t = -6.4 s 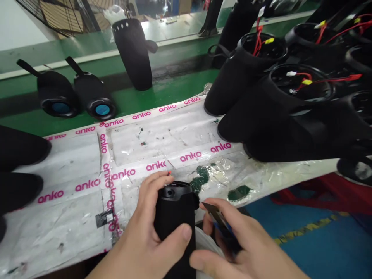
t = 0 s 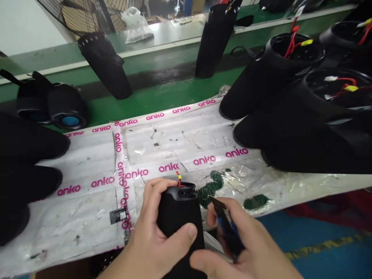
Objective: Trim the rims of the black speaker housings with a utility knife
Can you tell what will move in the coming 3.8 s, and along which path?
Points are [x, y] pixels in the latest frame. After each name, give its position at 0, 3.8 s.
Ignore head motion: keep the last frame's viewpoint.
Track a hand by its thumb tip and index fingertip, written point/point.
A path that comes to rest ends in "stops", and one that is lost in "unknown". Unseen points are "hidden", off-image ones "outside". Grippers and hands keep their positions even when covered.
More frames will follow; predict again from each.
black speaker housing: [181, 229] [170, 198]
blue utility knife: [227, 227] [198, 206]
left hand: [187, 217]/[179, 184] [180, 211]/[172, 173]
right hand: [189, 246]/[198, 215] [191, 200]/[184, 188]

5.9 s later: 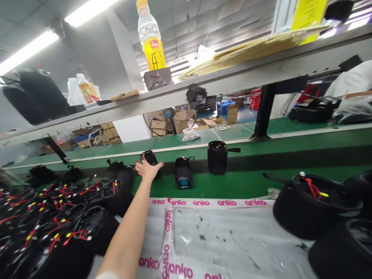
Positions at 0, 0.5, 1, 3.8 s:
black speaker housing: [151, 163] [156, 194] outside outside
left hand: [155, 158]/[148, 155] [160, 182]/[143, 165] outside outside

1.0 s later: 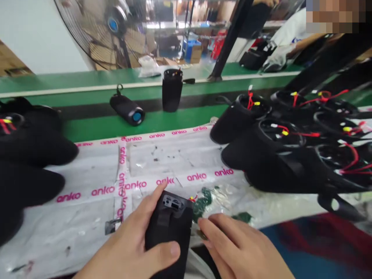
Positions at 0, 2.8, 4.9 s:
black speaker housing: [170, 235] [187, 212] [173, 224]
blue utility knife: hidden [203, 226] [235, 247]
left hand: [171, 241]/[161, 184] [172, 233]/[166, 190] [178, 247]/[179, 188]

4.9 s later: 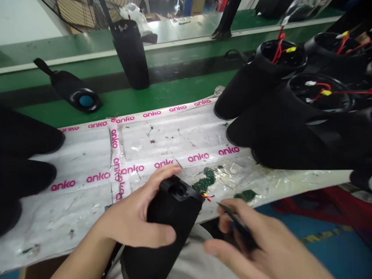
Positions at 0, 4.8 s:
black speaker housing: [166, 229] [174, 201]
left hand: [177, 230]/[177, 171] [179, 228]/[166, 178]

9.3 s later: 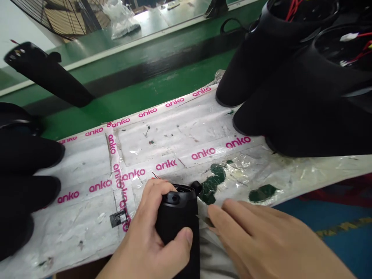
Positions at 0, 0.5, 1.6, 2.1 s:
black speaker housing: [179, 229] [193, 234] [180, 223] [182, 218]
blue utility knife: [221, 223] [244, 225] [195, 218] hidden
left hand: [177, 225]/[181, 199] [197, 268]/[153, 193] [184, 230]/[178, 188] [186, 229]/[180, 185]

